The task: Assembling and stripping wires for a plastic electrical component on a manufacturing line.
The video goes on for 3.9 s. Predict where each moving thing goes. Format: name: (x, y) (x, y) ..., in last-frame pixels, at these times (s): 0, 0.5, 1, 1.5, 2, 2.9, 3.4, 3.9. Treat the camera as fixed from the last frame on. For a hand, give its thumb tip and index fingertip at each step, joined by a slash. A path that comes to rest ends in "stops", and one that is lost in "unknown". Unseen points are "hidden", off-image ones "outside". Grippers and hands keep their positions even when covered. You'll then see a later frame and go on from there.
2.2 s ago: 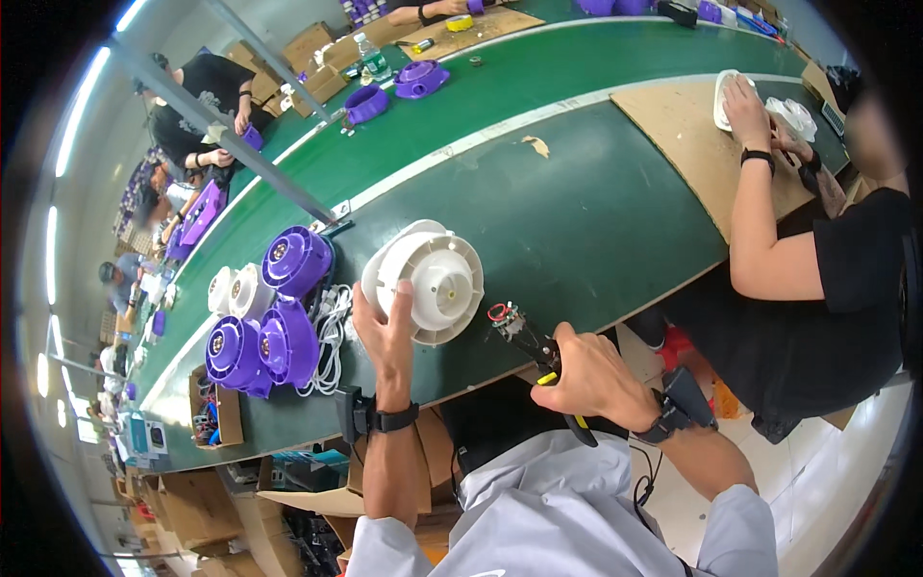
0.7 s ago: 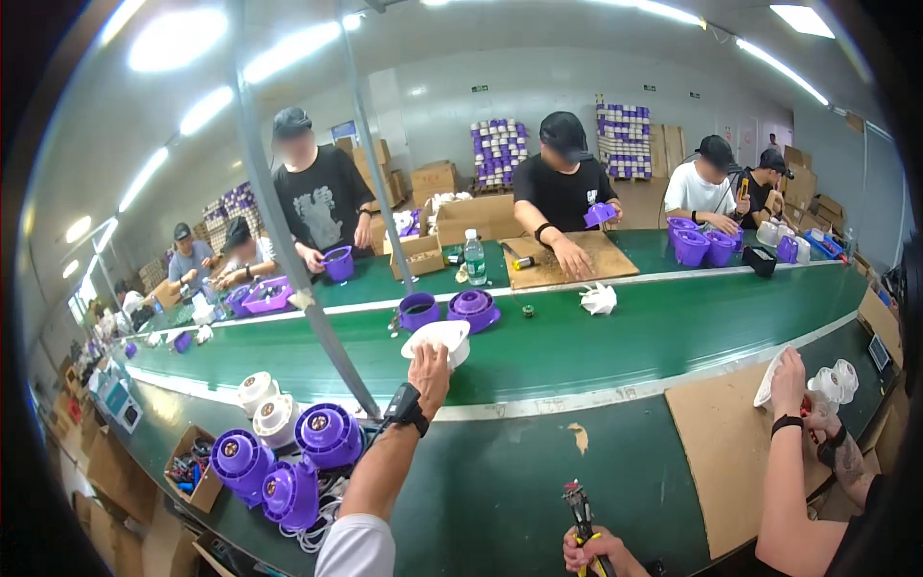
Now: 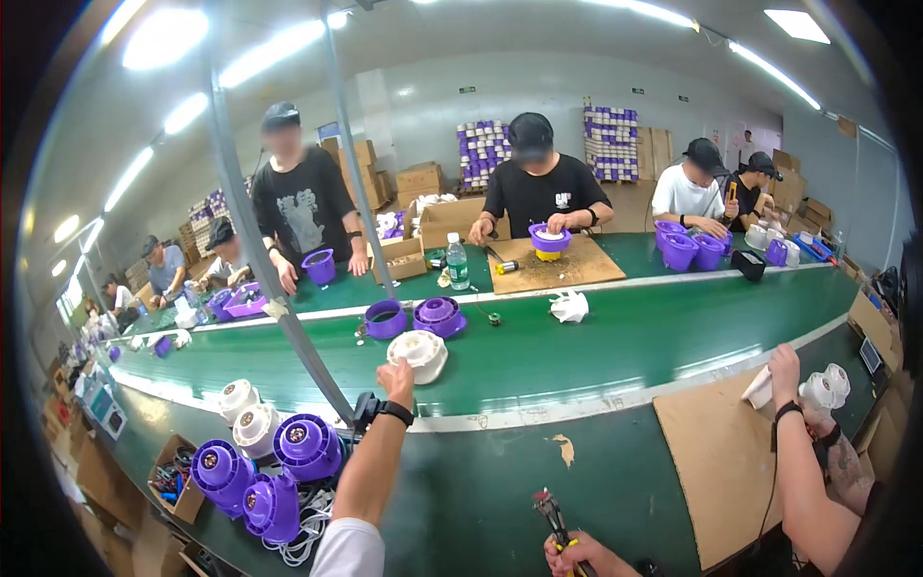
black and yellow pliers: (564, 542) (582, 519) (579, 512) (595, 518) (604, 510) (619, 497) (596, 498) (580, 514)
small motor coil with circuit board: (544, 499) (575, 474) (557, 469) (514, 376) (501, 365) (474, 343) stops
white plastic motor housing: (238, 400) (238, 400) (238, 400) (238, 400) (238, 400) (238, 400) (238, 400) (288, 391)
left hand: (409, 357)/(403, 362) (567, 469)/(588, 466) (549, 433)/(556, 440) (512, 349)/(514, 361) (493, 325)/(498, 329) (343, 408)/(340, 413) (281, 386)/(273, 379) (300, 417)/(297, 396)
right hand: (560, 561)/(562, 554) (579, 543)/(566, 529) (568, 531)/(577, 527) (584, 536)/(585, 530) (695, 405)/(695, 406) (604, 518)/(621, 488) (570, 514)/(598, 494) (555, 537)/(589, 509)

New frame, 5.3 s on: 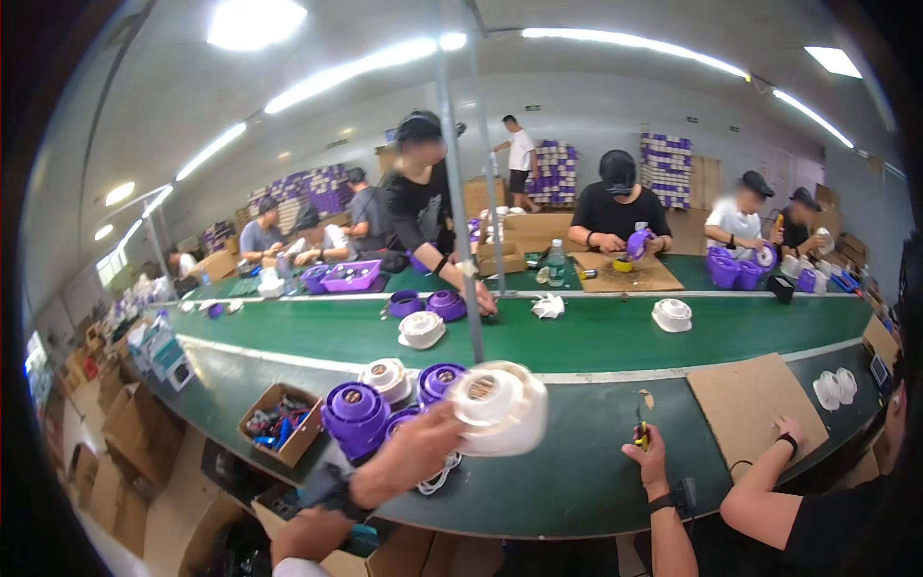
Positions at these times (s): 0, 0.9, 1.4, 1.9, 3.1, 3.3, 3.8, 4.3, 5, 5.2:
black and yellow pliers: (640, 434) hidden hidden (625, 471) (593, 455) (593, 455) (593, 456) (585, 451) stops
white plastic motor housing: (496, 408) hidden hidden (529, 448) (550, 433) (549, 434) (545, 431) stops
left hand: (455, 449)/(464, 435) (508, 442)/(509, 433) (493, 417)/(492, 410) (522, 432)/(524, 429) (536, 426)/(539, 416) (539, 428)/(539, 417) (545, 432)/(535, 418) (538, 429)/(529, 416) stops
right hand: (623, 448)/(636, 431) (593, 462)/(615, 438) (582, 465)/(600, 440) (617, 492)/(643, 461) (594, 477)/(609, 437) (595, 477)/(609, 436) (597, 475)/(612, 447) (593, 470)/(607, 448) (598, 467)/(610, 449) (601, 464)/(608, 445)

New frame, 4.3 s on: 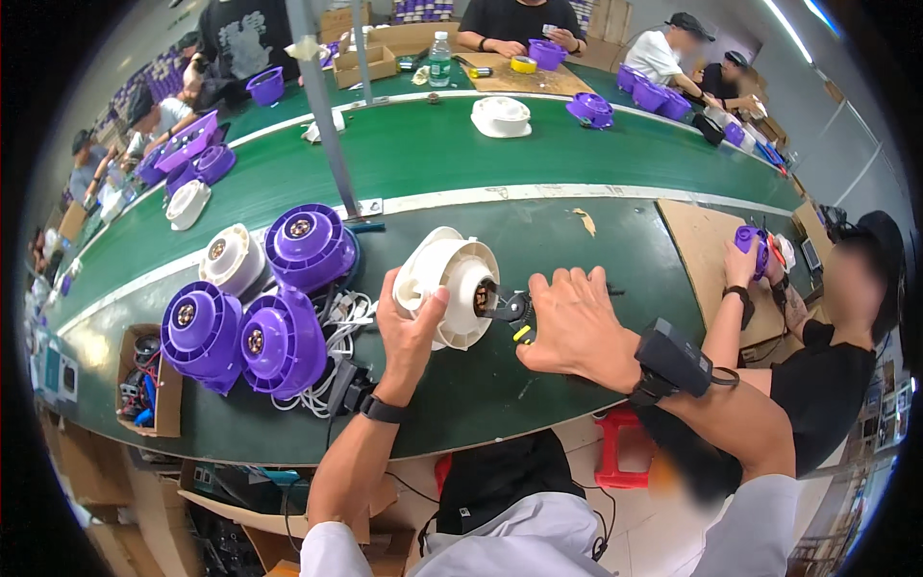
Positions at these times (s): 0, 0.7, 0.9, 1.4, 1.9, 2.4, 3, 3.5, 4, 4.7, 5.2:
black and yellow pliers: (519, 312) (520, 309) (516, 303) (508, 311) (525, 317) (516, 326) (549, 318) (513, 310) (513, 316) (511, 322) (506, 323)
white plastic motor housing: (448, 288) (453, 285) (451, 285) (448, 279) (476, 267) (485, 268) (466, 256) (444, 262) (453, 264) (461, 273) (463, 275)
left hand: (444, 289)/(425, 266) (445, 283)/(427, 263) (441, 278)/(426, 260) (436, 277)/(407, 262) (478, 293)/(455, 248) (484, 280)/(466, 243) (466, 261)/(447, 231) (441, 272)/(421, 242) (456, 286)/(432, 248) (466, 303)/(443, 262) (463, 315)/(443, 271)
right hand: (536, 341)/(551, 306) (540, 333)/(553, 305) (544, 328)/(548, 297) (524, 333)/(541, 310) (523, 341)/(546, 320) (516, 351)/(529, 325) (534, 331)/(560, 286) (510, 333)/(524, 291) (512, 340)/(528, 292) (513, 343)/(527, 299) (518, 343)/(528, 325)

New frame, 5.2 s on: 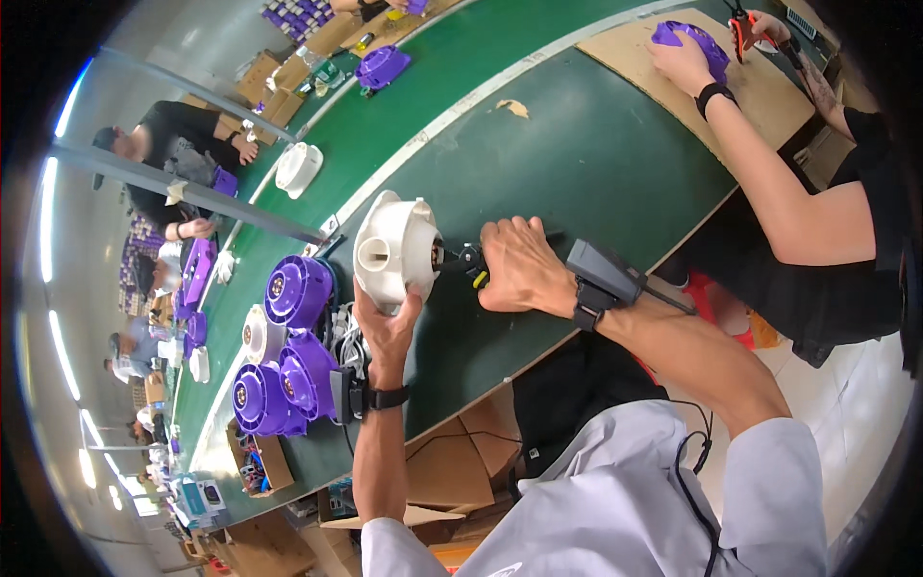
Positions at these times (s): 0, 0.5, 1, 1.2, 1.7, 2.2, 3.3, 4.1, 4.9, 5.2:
black and yellow pliers: (475, 264) (478, 259) (475, 258) (475, 255) (462, 255) (449, 246) (498, 250) (526, 234) (534, 223) (534, 217)
white plastic motor housing: (398, 251) (398, 247) (397, 247) (401, 241) (398, 240) (402, 232) (420, 221) (453, 224) stops
left hand: (417, 286)/(381, 258) (416, 283)/(376, 253) (414, 279)/(369, 248) (409, 269)/(368, 238) (404, 248)/(376, 223) (404, 230)/(385, 209) (445, 265)/(378, 219) (473, 252)/(405, 217) (454, 246)/(417, 216) (455, 241)/(418, 208)
right hand: (497, 277)/(501, 252) (496, 272)/(501, 248) (499, 274)/(504, 253) (498, 269)/(503, 247) (493, 267)/(491, 239) (478, 247)/(480, 230) (506, 278)/(524, 255) (531, 266)/(549, 245) (554, 245)/(562, 205) (568, 230)/(563, 198)

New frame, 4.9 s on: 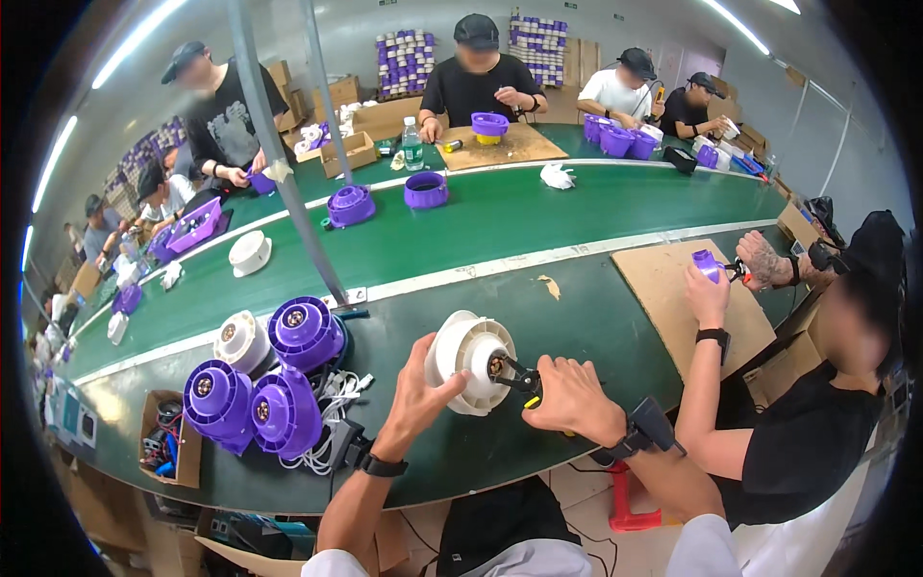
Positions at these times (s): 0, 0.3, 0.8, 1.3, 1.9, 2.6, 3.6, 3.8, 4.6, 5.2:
black and yellow pliers: (528, 384) (530, 380) (525, 363) (502, 399) (505, 398) (503, 385) (539, 415) (557, 399) (499, 370) (503, 369)
white plastic motor housing: (470, 362) (475, 362) (474, 349) (458, 362) (473, 354) (447, 356) (472, 357) (453, 358) (440, 352) (449, 351)
left hand: (468, 377)/(442, 336) (470, 373)/(448, 331) (474, 350)/(452, 308) (471, 350)/(431, 311) (472, 363)/(438, 346) (450, 356)/(421, 352) (475, 370)/(446, 361) (453, 371)/(425, 363) (440, 343)/(413, 348) (454, 329)/(421, 336)
right hand: (536, 406)/(553, 378) (552, 399)/(558, 374) (546, 383)/(551, 358) (512, 419)/(530, 396) (517, 415)/(529, 398) (516, 410)/(530, 386) (521, 417)/(543, 405) (544, 413)/(571, 404) (510, 392)/(521, 356) (524, 385)/(529, 358)

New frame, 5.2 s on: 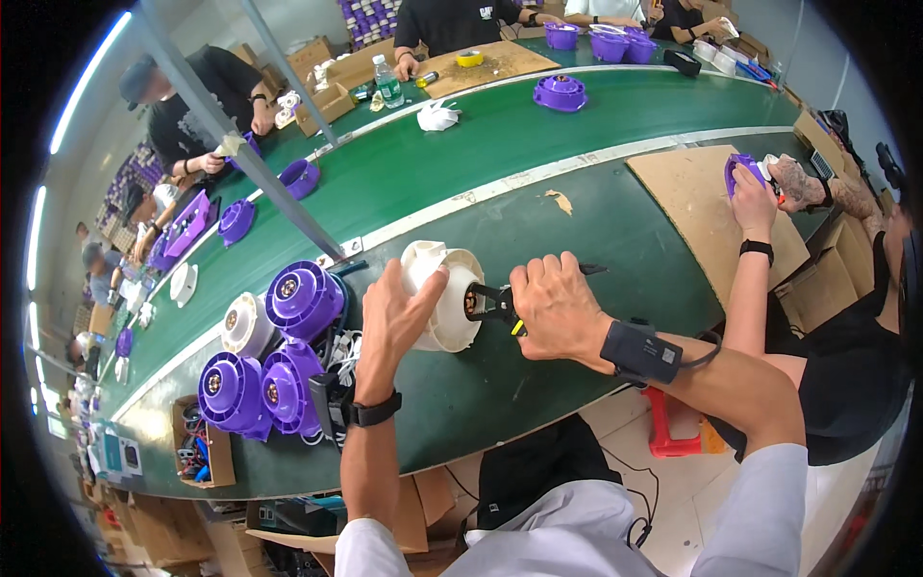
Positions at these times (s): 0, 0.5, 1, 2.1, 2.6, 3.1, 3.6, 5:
black and yellow pliers: (506, 306) (505, 310) (484, 349) (509, 345) (504, 355) (497, 354) (487, 350) (571, 290)
white plastic motor housing: (443, 296) (434, 305) (412, 331) (455, 313) (446, 327) (430, 327) (424, 325) (424, 312)
left hand: (442, 271)/(411, 284) (409, 262)/(395, 281) (424, 362)/(378, 332) (438, 303)/(446, 319) (467, 354)/(429, 324) (437, 343)/(413, 326) (429, 337)/(411, 329) (386, 304)/(402, 302)
right hand: (533, 321)/(533, 290) (527, 325)/(529, 297) (490, 373)/(509, 352) (517, 362)/(531, 338) (511, 372)/(526, 345) (499, 379)/(518, 355) (500, 372)/(517, 347) (540, 295)/(575, 263)

